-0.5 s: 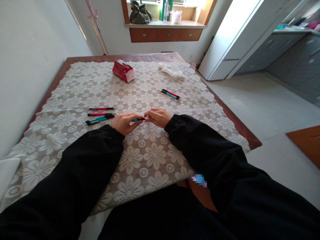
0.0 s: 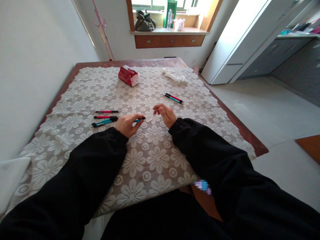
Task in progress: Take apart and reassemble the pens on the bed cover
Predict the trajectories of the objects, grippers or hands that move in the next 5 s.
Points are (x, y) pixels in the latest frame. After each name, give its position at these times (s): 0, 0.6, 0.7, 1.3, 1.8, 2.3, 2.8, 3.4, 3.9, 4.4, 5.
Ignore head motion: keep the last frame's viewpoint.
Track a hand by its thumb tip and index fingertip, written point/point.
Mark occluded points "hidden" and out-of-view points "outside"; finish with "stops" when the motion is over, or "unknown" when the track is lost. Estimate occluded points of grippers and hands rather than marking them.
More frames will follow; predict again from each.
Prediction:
black pen grip section: (143, 119) (140, 115) (140, 115) (141, 116) (141, 115) (146, 118) (150, 117) (154, 117) (155, 119) (155, 119) (150, 120)
thin pen refill: (165, 112) (154, 117) (156, 116) (160, 113) (162, 112) (152, 115) (150, 112) (149, 114) (148, 115) (148, 117) (147, 120)
right hand: (159, 108)/(153, 110) (151, 119)/(150, 120) (153, 115)/(152, 117) (155, 113)/(154, 113) (158, 111)/(154, 114) (147, 120)/(146, 118) (150, 116)/(149, 116) (154, 118)/(151, 119) (153, 118)/(150, 120) (153, 118)/(150, 119) (149, 121)/(148, 119)

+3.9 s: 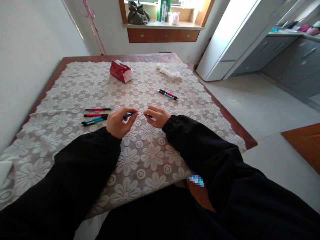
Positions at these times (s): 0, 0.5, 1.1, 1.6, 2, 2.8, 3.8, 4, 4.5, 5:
blue pen barrel: (128, 115) (131, 117) (134, 118) (134, 118) (134, 119) (132, 118) stops
black pen grip section: (149, 116) (149, 116) (143, 117) (145, 116) (145, 117) (144, 115) (142, 116) (141, 117) (142, 115) (142, 114)
thin pen refill: (141, 112) (142, 114) (141, 118) (141, 118) hidden hidden hidden hidden (148, 113) (148, 112)

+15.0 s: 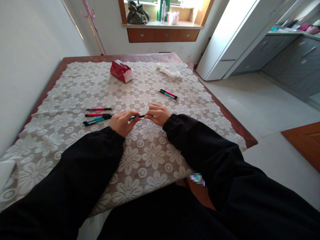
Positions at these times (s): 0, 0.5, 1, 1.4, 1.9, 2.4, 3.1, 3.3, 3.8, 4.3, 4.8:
right hand: (144, 119)/(147, 118) (144, 119)/(146, 118) (144, 120)/(147, 118) (144, 119)/(147, 117) (144, 119)/(147, 117) (145, 113)/(145, 113) (146, 113)/(145, 113) (147, 112)/(145, 114) (144, 117)/(143, 116) (144, 116)/(144, 115) (145, 114)/(144, 114)

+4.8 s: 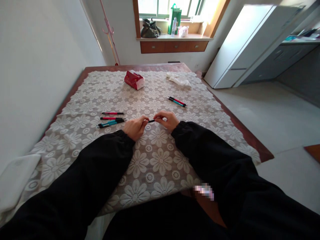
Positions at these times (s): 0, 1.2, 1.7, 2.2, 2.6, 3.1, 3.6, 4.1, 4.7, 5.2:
black pen grip section: (152, 121) (152, 121) (152, 121) (151, 121) (152, 121) (160, 120) stops

